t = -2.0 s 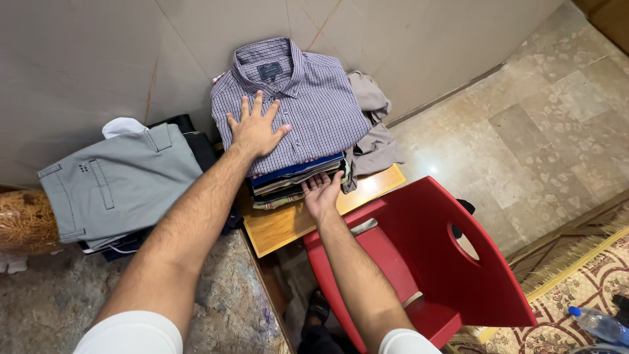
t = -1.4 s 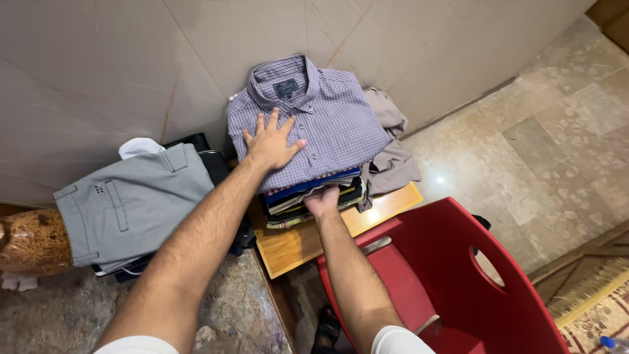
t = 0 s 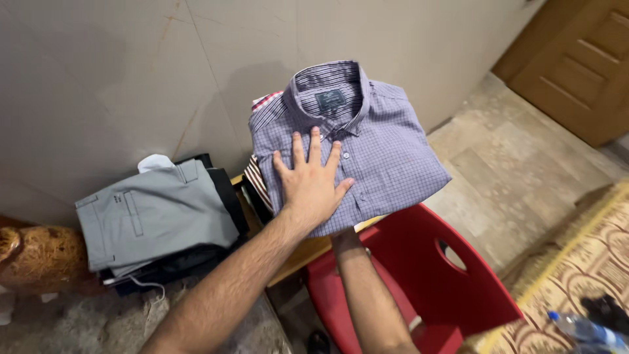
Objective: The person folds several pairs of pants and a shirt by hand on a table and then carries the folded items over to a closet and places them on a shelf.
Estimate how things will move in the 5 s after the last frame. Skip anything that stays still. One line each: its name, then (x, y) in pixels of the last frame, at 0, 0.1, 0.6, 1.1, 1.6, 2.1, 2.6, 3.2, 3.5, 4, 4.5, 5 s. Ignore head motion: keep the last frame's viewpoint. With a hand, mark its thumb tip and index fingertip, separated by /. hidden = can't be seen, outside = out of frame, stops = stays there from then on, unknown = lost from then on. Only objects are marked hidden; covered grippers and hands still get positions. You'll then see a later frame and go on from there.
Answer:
stack of folded shirts with purple checked shirt on top: (346, 155) (360, 161) (442, 299) outside outside outside hidden hidden hidden hidden hidden hidden
left hand: (353, 182)/(338, 141) (365, 195)/(350, 151) outside/(428, 288) outside outside outside unknown
right hand: (359, 175)/(333, 154) (375, 191)/(347, 168) (457, 329)/(414, 272) outside outside outside outside unknown

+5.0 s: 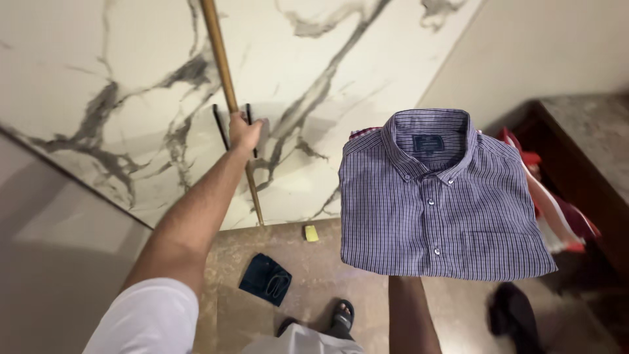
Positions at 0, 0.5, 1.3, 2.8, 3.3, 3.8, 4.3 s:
stack of folded shirts with purple checked shirt on top: (438, 202) (453, 245) (455, 310) (392, 54) (366, 2) outside outside
white marble-patterned closet door: (329, 93) (308, 103) (354, 135) (467, 79) stops
left hand: (263, 122)/(244, 112) (260, 128)/(246, 119) (327, 178)/(320, 162) (370, 68)/(374, 19) (349, 4)/outside outside outside
right hand: (419, 214)/(398, 197) (430, 244)/(411, 223) (435, 306)/(416, 277) (367, 82)/(353, 69) (345, 23)/(334, 11) (323, 4)/outside (327, 45)/outside

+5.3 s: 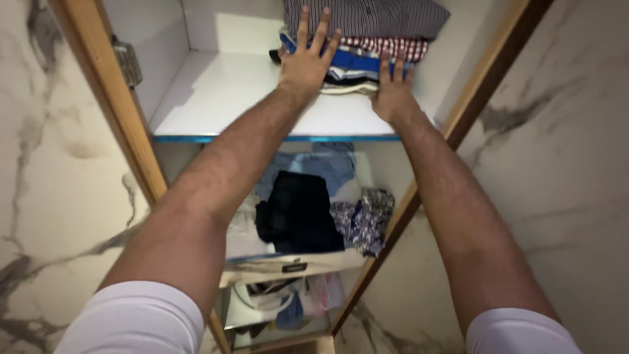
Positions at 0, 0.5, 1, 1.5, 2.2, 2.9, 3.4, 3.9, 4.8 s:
left hand: (304, 72)/(341, 27) (358, 181)/(351, 139) outside outside outside outside outside outside outside
right hand: (372, 96)/(387, 49) (396, 213)/(421, 184) outside outside outside outside outside outside outside

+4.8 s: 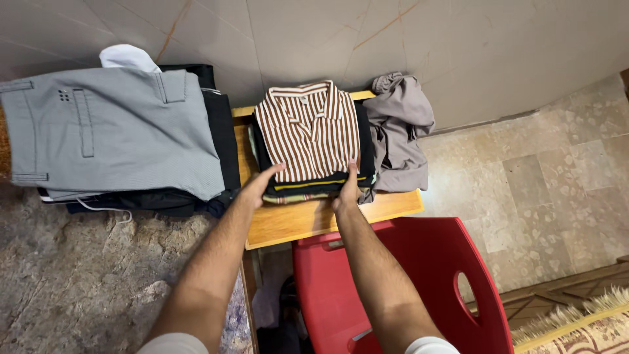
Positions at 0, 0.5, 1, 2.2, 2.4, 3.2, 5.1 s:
stack of folded shirts with brown striped shirt on top: (312, 141) (300, 174) (298, 180) outside outside outside hidden
left hand: (283, 165)/(278, 172) (267, 204)/(263, 201) (263, 208)/(268, 210) outside outside outside unknown
right hand: (353, 161)/(348, 173) (350, 196)/(344, 200) (350, 196)/(349, 202) outside outside outside unknown

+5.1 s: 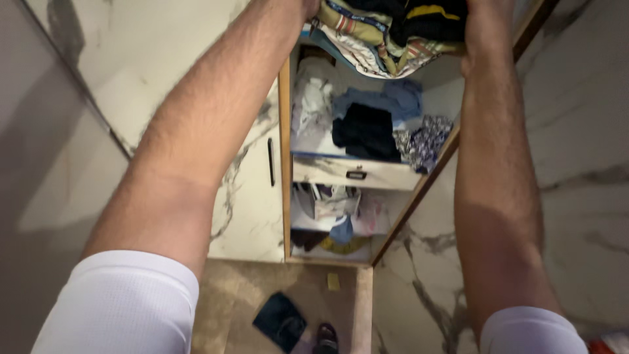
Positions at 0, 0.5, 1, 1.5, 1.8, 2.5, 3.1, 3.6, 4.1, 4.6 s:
stack of folded shirts with brown striped shirt on top: (388, 29) (353, 12) (328, 7) outside outside (362, 23) hidden hidden hidden hidden
right hand: outside outside outside (356, 25)/outside (357, 18)/outside (417, 137)/(435, 107) outside outside outside outside

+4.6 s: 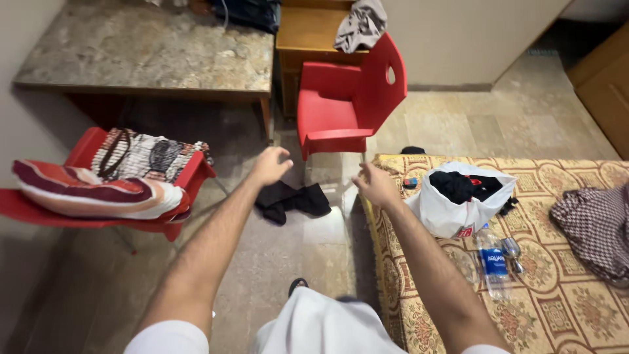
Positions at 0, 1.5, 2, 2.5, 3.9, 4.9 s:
stack of folded pants with gray pair on top: (246, 13) (246, 13) outside outside (236, 14) outside
left hand: (292, 166)/(287, 156) (235, 27)/(239, 42) (223, 26)/(235, 29) (229, 13)/(243, 11) (222, 56)/(231, 54) outside
right hand: (353, 179)/(361, 168) (284, 19)/(296, 14) outside outside (235, 2)/outside outside

